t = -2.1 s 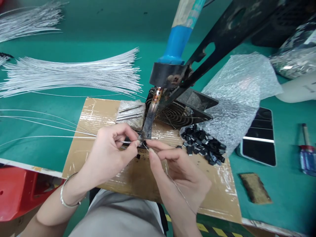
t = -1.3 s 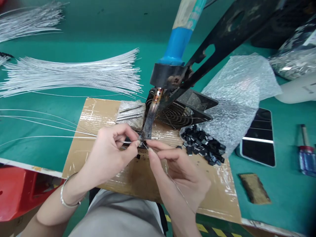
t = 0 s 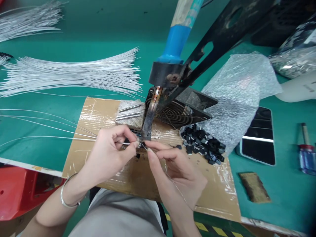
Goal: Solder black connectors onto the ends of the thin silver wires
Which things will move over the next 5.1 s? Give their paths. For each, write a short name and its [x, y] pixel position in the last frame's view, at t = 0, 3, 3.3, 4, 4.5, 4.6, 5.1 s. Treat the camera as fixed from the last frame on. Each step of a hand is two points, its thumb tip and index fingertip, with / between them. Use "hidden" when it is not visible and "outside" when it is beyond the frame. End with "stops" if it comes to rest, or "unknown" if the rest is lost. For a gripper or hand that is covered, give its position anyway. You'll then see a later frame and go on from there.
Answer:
solder wire: [171, 179] hidden [162, 176] [172, 197] [163, 190] [161, 188] [161, 192]
silver wire pair with black connector: [81, 136] [55, 147] stops
silver wire pair: hidden [55, 135] [63, 145] [71, 150] [70, 145] stops
left hand: [137, 144]/[135, 146] [90, 140]/[97, 143] [104, 154]/[113, 154] [118, 167]/[124, 168] [117, 161]/[121, 165] [120, 163]/[122, 170] [125, 162]/[127, 169]

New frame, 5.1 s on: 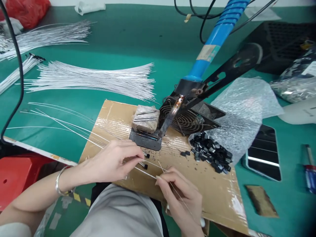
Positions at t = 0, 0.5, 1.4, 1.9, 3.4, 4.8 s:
solder wire: [174, 189] [176, 184] [178, 188] [178, 184] [176, 182] [178, 178]
silver wire pair: [94, 139] [94, 139] [97, 144] [100, 143] [100, 144] [99, 151]
left hand: [141, 158]/[143, 164] [140, 166]/[145, 164] [155, 166]/[151, 176] [156, 163]/[151, 172] [153, 164]/[150, 172] [152, 158]/[150, 168]
right hand: [159, 174]/[159, 188] [163, 170]/[162, 187] [158, 170]/[156, 177] [165, 169]/[157, 163] [163, 165]/[158, 172] [168, 163]/[157, 158]

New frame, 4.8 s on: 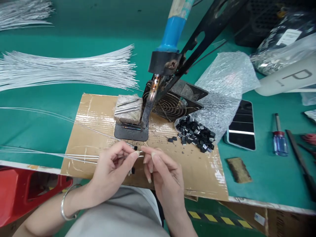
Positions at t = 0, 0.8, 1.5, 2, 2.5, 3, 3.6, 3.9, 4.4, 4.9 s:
solder wire: [163, 168] [165, 172] [164, 169] [162, 170] [160, 172] [190, 168] [191, 160] [182, 167] [170, 167] [169, 167]
silver wire pair: [74, 156] [75, 153] [75, 148] [76, 149] [76, 152] [75, 151] [75, 148] [76, 145] [78, 140] [79, 139]
small black connector: [170, 140] [170, 140] [170, 140] [170, 140] [170, 140] [171, 140] [174, 146] [157, 151] [142, 151] [143, 150]
left hand: [136, 152]/[135, 163] [136, 155]/[136, 162] [136, 157]/[136, 165] [135, 156]/[136, 162] [136, 155]/[136, 162] [132, 150]/[134, 153] [133, 149]/[134, 153] [134, 149]/[133, 154] [136, 149]/[136, 154] [138, 149]/[137, 154]
right hand: [152, 154]/[142, 151] [144, 156]/[140, 157] [146, 158]/[143, 163] [147, 157]/[142, 159] [145, 156]/[140, 157] [172, 144]/[170, 139] [177, 141]/[174, 140] [158, 147]/[157, 148] [144, 147]/[143, 149] [145, 147]/[143, 149]

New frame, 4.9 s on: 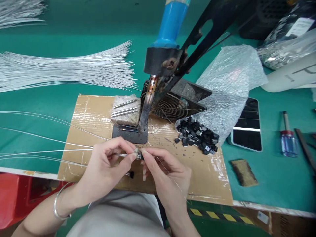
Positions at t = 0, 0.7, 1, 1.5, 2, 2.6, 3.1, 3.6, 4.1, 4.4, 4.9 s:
solder wire: [169, 174] [175, 176] [173, 176] [173, 167] [173, 166] [173, 166] [173, 166] [173, 166] [173, 167] [172, 168] [172, 171]
silver wire pair: [72, 147] [73, 141] [73, 137] [72, 133] [72, 132] [71, 132] stops
small black connector: [141, 156] [142, 147] [142, 142] [141, 136] stops
left hand: [136, 154]/[134, 160] [135, 147]/[134, 152] [136, 141]/[135, 146] [134, 137]/[133, 140] stops
right hand: [143, 152]/[141, 154] [163, 155]/[162, 169] [153, 156]/[156, 165] [154, 145]/[158, 157] [153, 144]/[157, 155] [153, 144]/[157, 155] [153, 144]/[156, 155] [153, 144]/[156, 155] [153, 144]/[156, 155] [153, 143]/[156, 156] [151, 146]/[155, 157]

